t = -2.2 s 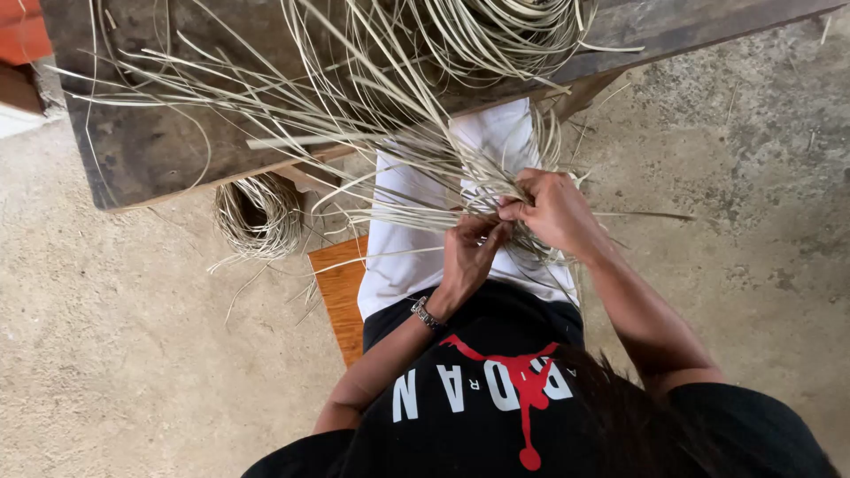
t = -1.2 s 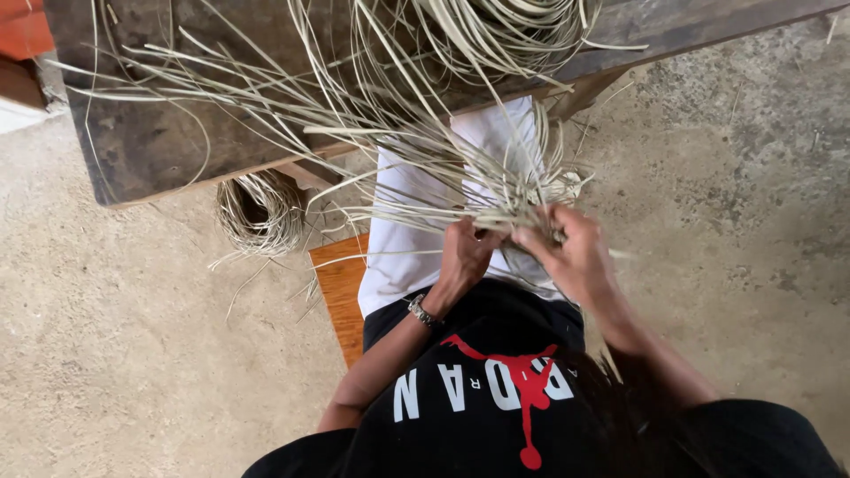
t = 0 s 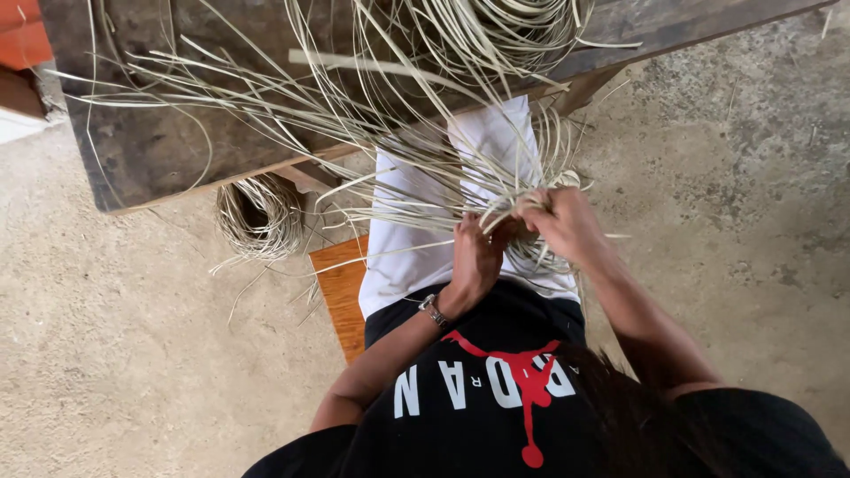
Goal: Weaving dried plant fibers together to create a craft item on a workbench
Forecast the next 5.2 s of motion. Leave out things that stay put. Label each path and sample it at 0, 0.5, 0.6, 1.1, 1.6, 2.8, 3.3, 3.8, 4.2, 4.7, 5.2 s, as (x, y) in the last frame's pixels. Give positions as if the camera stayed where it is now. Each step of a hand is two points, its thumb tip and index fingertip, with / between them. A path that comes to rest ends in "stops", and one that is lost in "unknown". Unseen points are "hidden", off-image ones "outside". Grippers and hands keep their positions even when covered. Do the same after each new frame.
left hand: (511, 225)/(512, 230) (526, 228)/(523, 228) (524, 226)/(521, 231) (516, 225)/(515, 230) (516, 228)/(514, 229) (510, 227)/(511, 225) (513, 225)/(515, 229) (514, 229)/(511, 234) (527, 230)/(513, 238) (531, 229)/(519, 238) (507, 221)/(504, 225)
right hand: (520, 214)/(530, 233) (507, 198)/(516, 219) (507, 202)/(516, 220) (514, 217)/(536, 214) (499, 209)/(523, 216) (509, 222)/(525, 223) (540, 236)/(550, 223) (525, 239)/(545, 259) (514, 201)/(518, 219) (530, 209)/(539, 225) (507, 217)/(532, 217)

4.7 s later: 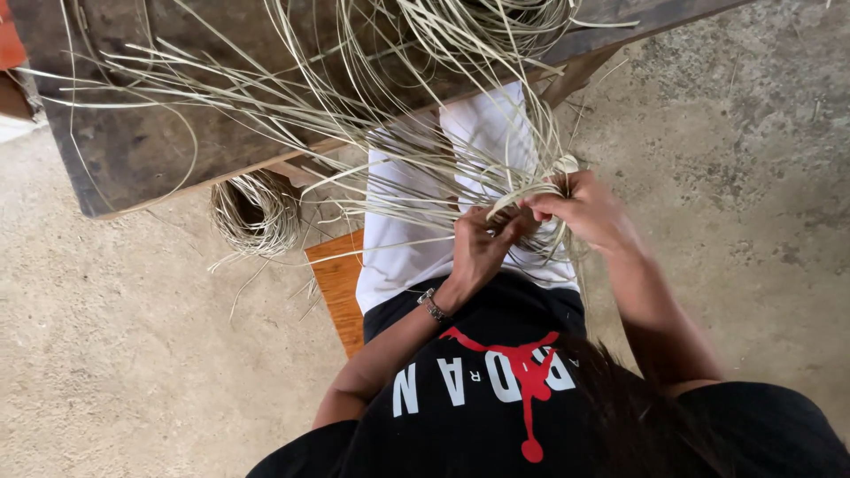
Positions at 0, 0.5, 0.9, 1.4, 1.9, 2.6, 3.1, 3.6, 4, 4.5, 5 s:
partly woven fiber piece with long loose strands: (518, 212) (511, 212) (507, 209) (507, 210) (506, 210) (508, 211) (504, 198) (497, 208) (494, 207) (526, 208) (518, 217)
left hand: (527, 220)/(515, 229) (502, 213)/(499, 217) (500, 210)/(500, 210) (512, 211)/(509, 212) (508, 211)/(507, 211) (502, 203)/(500, 210) (495, 200)/(480, 202) (484, 172)/(480, 172) (322, 46)/(327, 63) (407, 139)/(383, 150) (494, 227)/(504, 224)
right hand: (525, 201)/(535, 217) (502, 208)/(528, 208) (500, 203)/(521, 199) (499, 201)/(504, 191) (496, 197)/(497, 190) (519, 212)/(577, 170) (480, 244)/(494, 200) (501, 240)/(496, 220) (554, 279)/(541, 270) (566, 245)/(579, 228) (512, 239)/(511, 254)

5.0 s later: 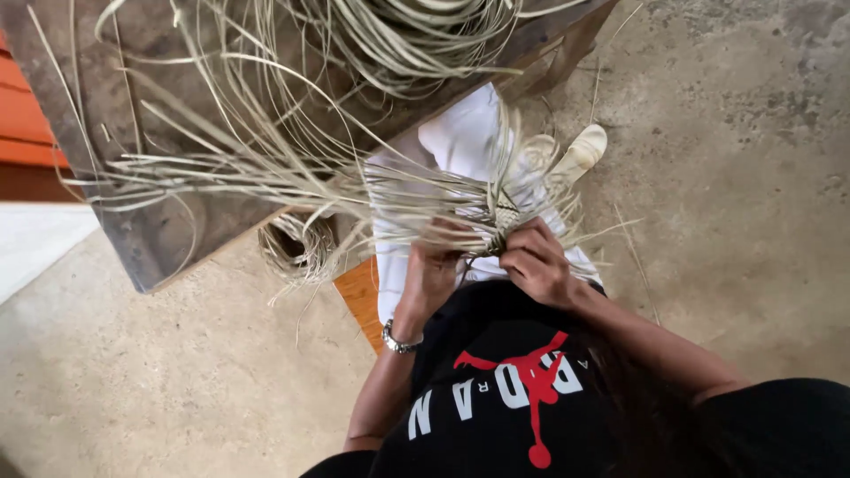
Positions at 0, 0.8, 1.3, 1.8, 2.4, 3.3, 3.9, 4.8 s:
partly woven fiber piece with long loose strands: (497, 228) (479, 231) (476, 232) (480, 239) (480, 237) (479, 230) (490, 226) (493, 241)
left hand: (475, 243)/(484, 239) (459, 232)/(462, 256) (456, 199)/(443, 223) (141, 80)/(128, 68) (466, 252)/(460, 248) (482, 230)/(484, 237) (481, 224)/(479, 227) (300, 101)/(302, 121)
right hand: (497, 251)/(499, 266) (482, 261)/(486, 269) (474, 260)/(485, 273) (486, 270)/(488, 275) (482, 257)/(488, 271) (464, 238)/(473, 232) (367, 436)/(344, 432) (499, 257)/(498, 266)

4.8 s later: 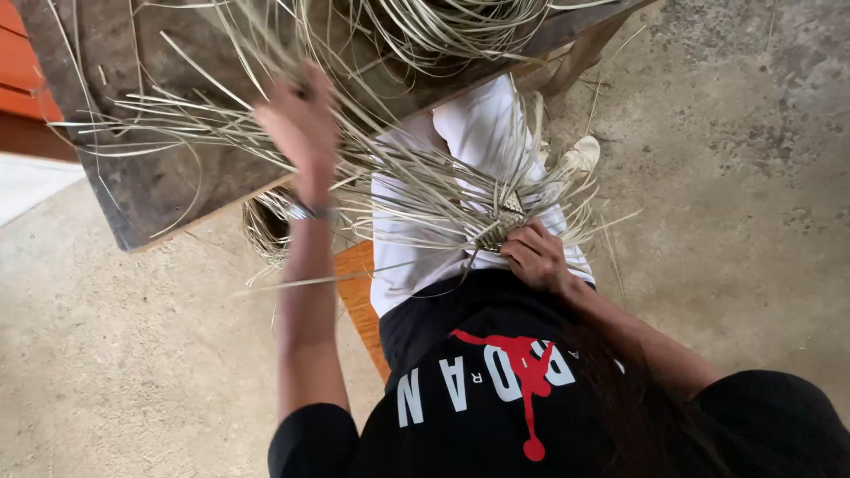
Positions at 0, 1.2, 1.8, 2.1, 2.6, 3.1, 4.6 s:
left hand: (319, 63)/(318, 85) (475, 224)/(473, 229) (477, 226)/(479, 228) (475, 240)/(476, 252) (480, 233)/(482, 233) (479, 222)/(482, 224) (497, 227)/(496, 226)
right hand: (502, 243)/(500, 252) (499, 221)/(506, 242) (494, 243)/(501, 228) (452, 230)/(456, 224) (490, 243)/(485, 251) (494, 245)/(492, 242) (484, 218)/(486, 212)

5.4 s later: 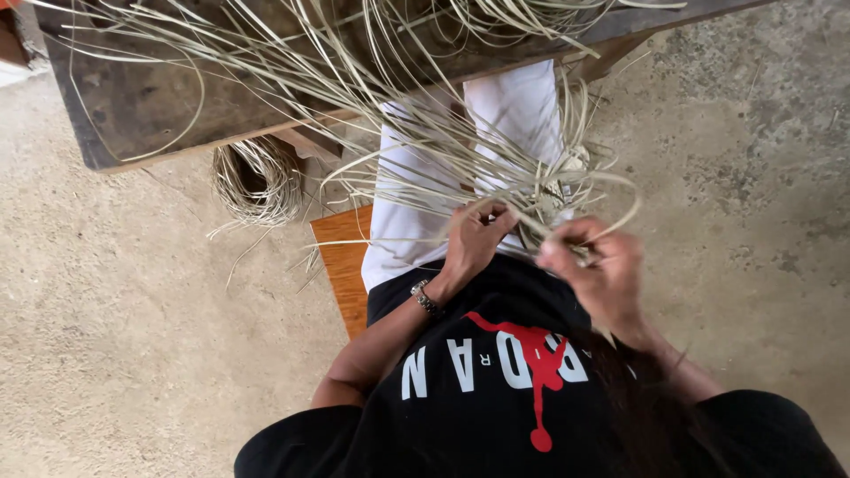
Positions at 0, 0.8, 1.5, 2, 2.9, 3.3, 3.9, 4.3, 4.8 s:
left hand: (519, 213)/(517, 221) (528, 213)/(527, 220) (527, 214)/(523, 222) (524, 207)/(520, 227) (522, 212)/(524, 215) (522, 217)/(514, 230) (518, 198)/(509, 202) (524, 205)/(521, 202) (520, 204)/(511, 218)
right hand: (536, 248)/(541, 242) (541, 230)/(539, 224) (516, 202)/(527, 206) (527, 212)/(530, 205) (518, 212)/(524, 210) (531, 243)/(532, 241) (535, 228)/(538, 228) (531, 215)/(566, 236) (534, 208)/(545, 199)

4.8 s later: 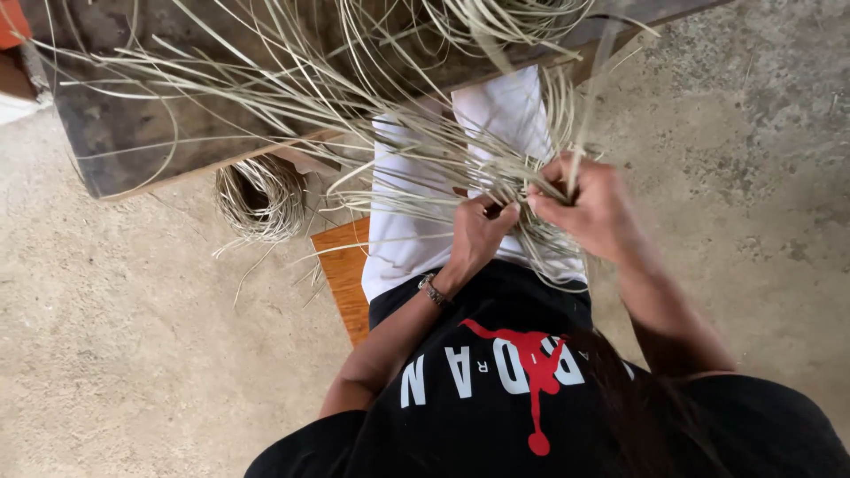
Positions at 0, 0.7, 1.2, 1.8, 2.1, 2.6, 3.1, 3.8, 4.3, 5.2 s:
partly woven fiber piece with long loose strands: (529, 208) (530, 207) (539, 209) stops
left hand: (515, 206)/(506, 220) (519, 210)/(516, 221) (524, 210)/(520, 212) (534, 209)/(535, 207) (531, 212)/(530, 217) (538, 213)/(520, 217) (528, 217)/(523, 223) (545, 212)/(531, 220) (535, 215)/(522, 219) (544, 212)/(531, 225)
right hand: (526, 210)/(537, 200) (524, 211)/(527, 200) (560, 231)/(562, 225) (535, 228)/(536, 224) (540, 212)/(552, 213) (533, 213)/(559, 218) (535, 253)/(547, 228) (545, 231)/(557, 245) (540, 185)/(548, 187) (522, 224)/(559, 215)

